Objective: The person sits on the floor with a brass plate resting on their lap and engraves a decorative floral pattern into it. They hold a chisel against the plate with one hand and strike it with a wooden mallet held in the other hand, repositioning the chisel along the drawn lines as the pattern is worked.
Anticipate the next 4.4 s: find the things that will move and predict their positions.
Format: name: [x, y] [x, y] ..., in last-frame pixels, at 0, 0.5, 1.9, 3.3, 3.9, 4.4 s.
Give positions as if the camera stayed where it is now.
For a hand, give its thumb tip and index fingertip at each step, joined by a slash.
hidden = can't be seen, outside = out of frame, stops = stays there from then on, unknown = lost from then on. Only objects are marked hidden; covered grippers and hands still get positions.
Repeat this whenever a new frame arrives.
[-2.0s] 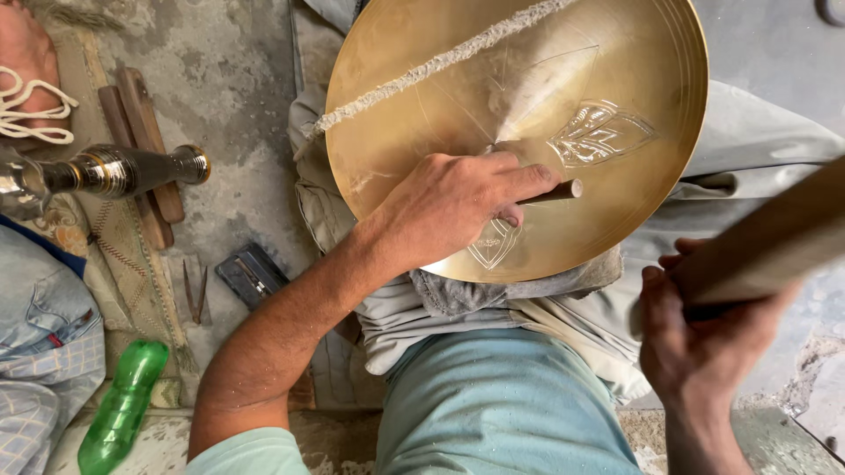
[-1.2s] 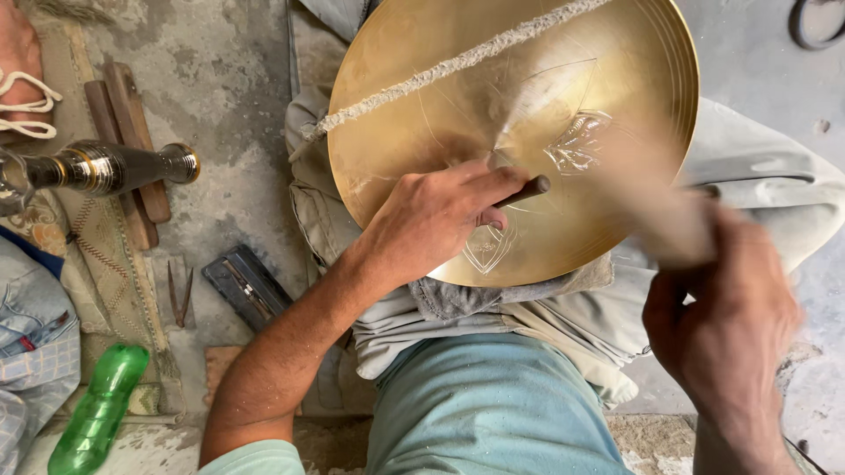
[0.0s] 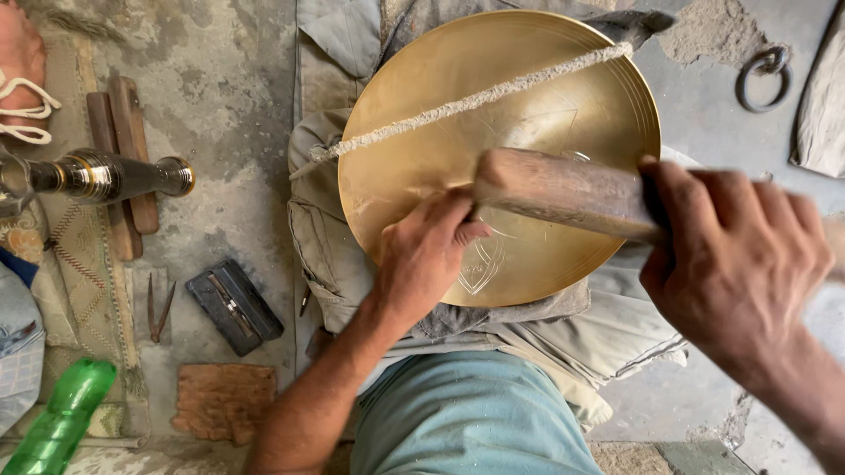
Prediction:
metal engraving chisel: [467, 214] [424, 244] [524, 227] [428, 222] [468, 212] [494, 219]
wooden mallet stick: [647, 207] [548, 191] [681, 249] [625, 203] [630, 180] [663, 212]
left hand: [488, 222]/[477, 193] [449, 234]/[432, 233] [504, 238]/[524, 218] [458, 231]/[433, 229] [487, 234]/[469, 204] [480, 239]/[492, 215]
right hand: [668, 219]/[665, 153] [551, 180]/[508, 130] [654, 271]/[682, 227] [667, 223]/[653, 159] [652, 217]/[653, 135] [660, 249]/[662, 193]

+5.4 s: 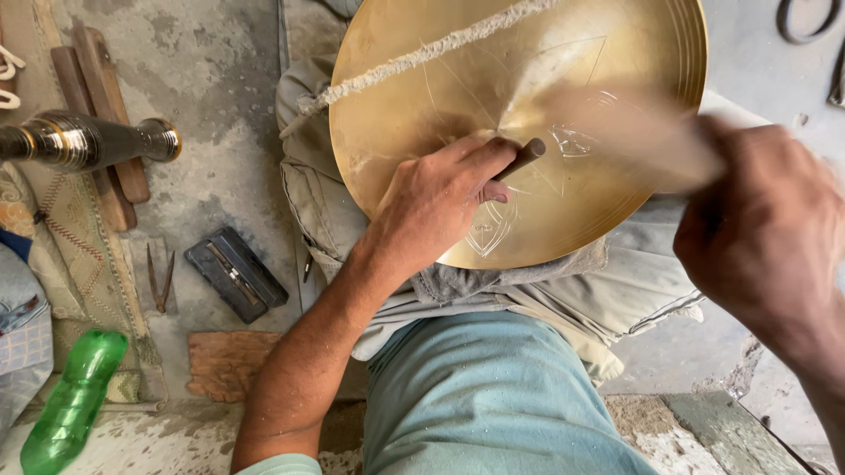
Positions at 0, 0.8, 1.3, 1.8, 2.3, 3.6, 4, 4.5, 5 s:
metal engraving chisel: [516, 161] [432, 175] [429, 181] [462, 168] [530, 184] [543, 198] [516, 167] [514, 163] [488, 163]
wooden mallet stick: [680, 152] [539, 95] [519, 87] [682, 85] [670, 240] [664, 253] [719, 206] [663, 178] [648, 198]
left hand: [496, 186]/[513, 156] [468, 183]/[441, 185] [467, 187]/[440, 189] [492, 187]/[460, 174] [507, 201]/[525, 176] [517, 203]/[541, 184] [516, 196]/[522, 154] [508, 190]/[518, 147] [494, 186]/[484, 152]
right hand: [706, 187]/[723, 119] [620, 136]/[573, 69] [602, 124]/[548, 53] [699, 137]/[688, 49] [679, 258]/[714, 193] [667, 265]/[693, 215] [697, 243]/[763, 200] [697, 202]/[708, 134] [688, 227]/[687, 163]

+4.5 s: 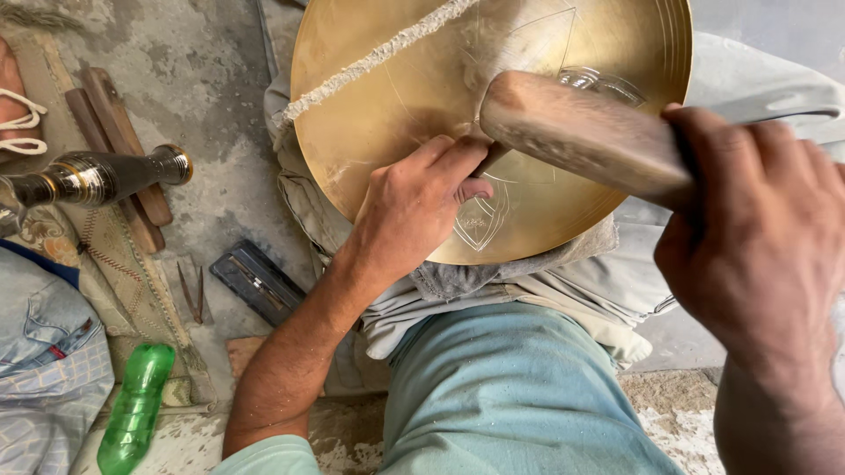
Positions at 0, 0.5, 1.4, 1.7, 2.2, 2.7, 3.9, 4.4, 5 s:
metal engraving chisel: [488, 157] [458, 162] [303, 237] [401, 151] [510, 112] [506, 112] [527, 121] [560, 155] [520, 127]
wooden mallet stick: [647, 158] [637, 180] [745, 64] [782, 142] [781, 143] [774, 124] [697, 145] [688, 221] [708, 141]
left hand: [487, 186]/[490, 140] [468, 185]/[453, 151] [347, 241]/[328, 236] [436, 178]/[412, 144] [527, 146]/[514, 84] [523, 144]/[509, 84] [531, 150]/[534, 91] [528, 157]/[584, 136] [522, 159]/[522, 101]
right hand: [688, 181]/[689, 105] [685, 207]/[674, 139] [655, 124]/[741, 89] [673, 189]/[736, 158] [689, 197]/[772, 157] [688, 180]/[761, 137] [701, 179]/[760, 120] [637, 235]/[696, 213] [696, 171]/[766, 121]

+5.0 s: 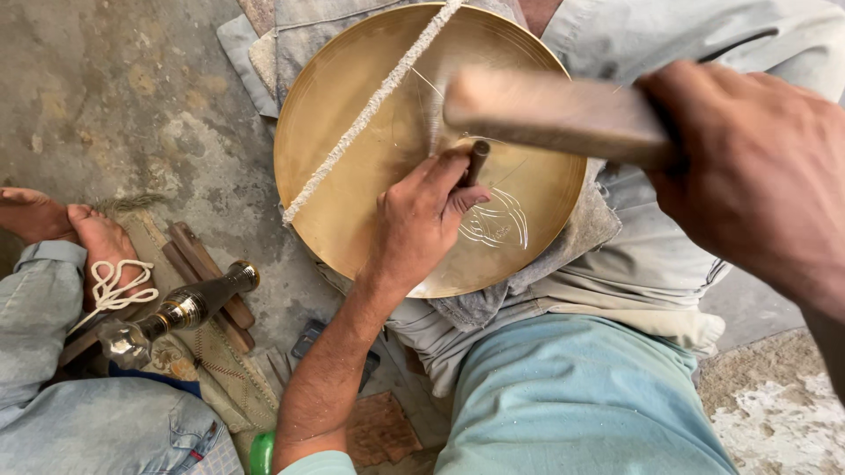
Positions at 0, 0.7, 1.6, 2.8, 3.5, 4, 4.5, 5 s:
metal engraving chisel: [475, 165] [477, 165] [527, 210] [474, 175] [516, 210] [460, 166] [502, 183] [420, 181]
wooden mallet stick: [621, 124] [658, 129] [665, 243] [646, 141] [631, 215] [724, 162] [708, 149] [558, 100]
left hand: [487, 188]/[469, 146] [495, 188]/[477, 145] [502, 221]/[525, 202] [483, 203]/[470, 168] [484, 221]/[510, 203] [476, 197]/[459, 152] [486, 198]/[496, 168] [445, 194]/[419, 174]
right hand: [624, 150]/[658, 93] [628, 183]/[701, 144] [622, 278]/[648, 241] [666, 183]/[684, 98] [650, 261]/[677, 203] [680, 227]/[721, 194] [672, 198]/[694, 129] [619, 131]/[567, 68]

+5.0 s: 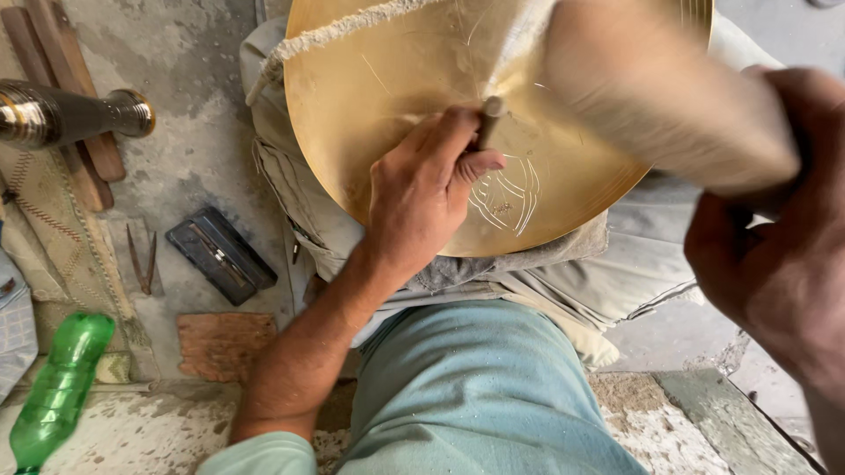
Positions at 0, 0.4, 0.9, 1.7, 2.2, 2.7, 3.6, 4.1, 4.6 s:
metal engraving chisel: [486, 125] [436, 165] [424, 177] [520, 124] [560, 129] [537, 148] [445, 122] hidden hidden
wooden mallet stick: [706, 119] [599, 98] [539, 94] [745, 122] [706, 167] [724, 176] [669, 67] [515, 87] [458, 83]
left hand: [508, 157]/[488, 116] [477, 154]/[450, 144] [454, 163]/[434, 161] [529, 159]/[516, 110] [535, 160]/[560, 120] [528, 175]/[539, 134] [481, 139]/[456, 114] [463, 155]/[447, 157] [468, 158]/[451, 159]
right hand: [738, 186]/[762, 89] [703, 119]/[683, 5] [694, 118]/[664, 33] [741, 177]/[739, 121] [729, 219]/[736, 182] [720, 233]/[733, 187] [721, 109]/[692, 26] [611, 52]/outside [618, 65]/outside

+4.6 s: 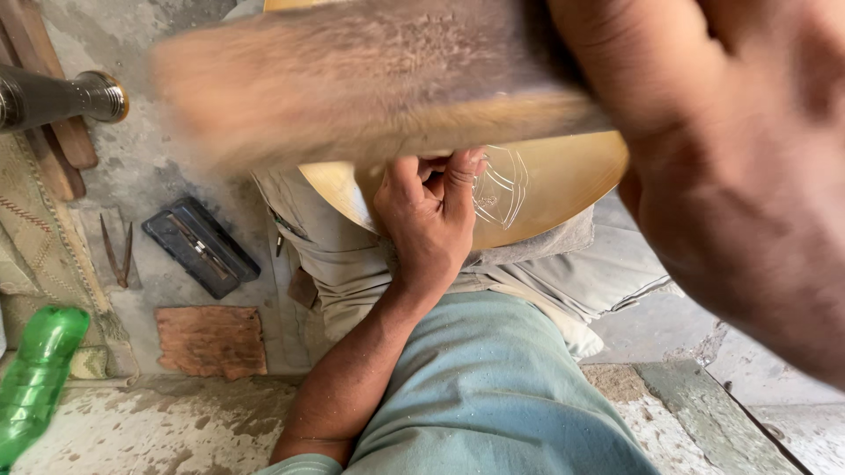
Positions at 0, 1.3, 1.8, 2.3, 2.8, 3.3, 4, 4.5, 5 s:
metal engraving chisel: hidden [419, 118] [449, 128] [514, 123] [452, 137] [462, 137] [479, 123] [575, 131] [496, 104]
wooden mallet stick: [475, 73] [723, 72] [678, 51] [724, 80] [694, 82] [658, 84] [692, 49] [781, 148] [833, 151]
left hand: [471, 151]/[453, 152] [473, 128]/[446, 116] [487, 138]/[462, 124] [529, 138]/[511, 99] [487, 144]/[463, 146] [493, 147]/[468, 140] [517, 143]/[486, 133] [558, 152]/[588, 111] [538, 130]/[514, 100]
right hand: [647, 57]/outside [816, 113]/[770, 12] [777, 112]/[729, 10] outside unknown

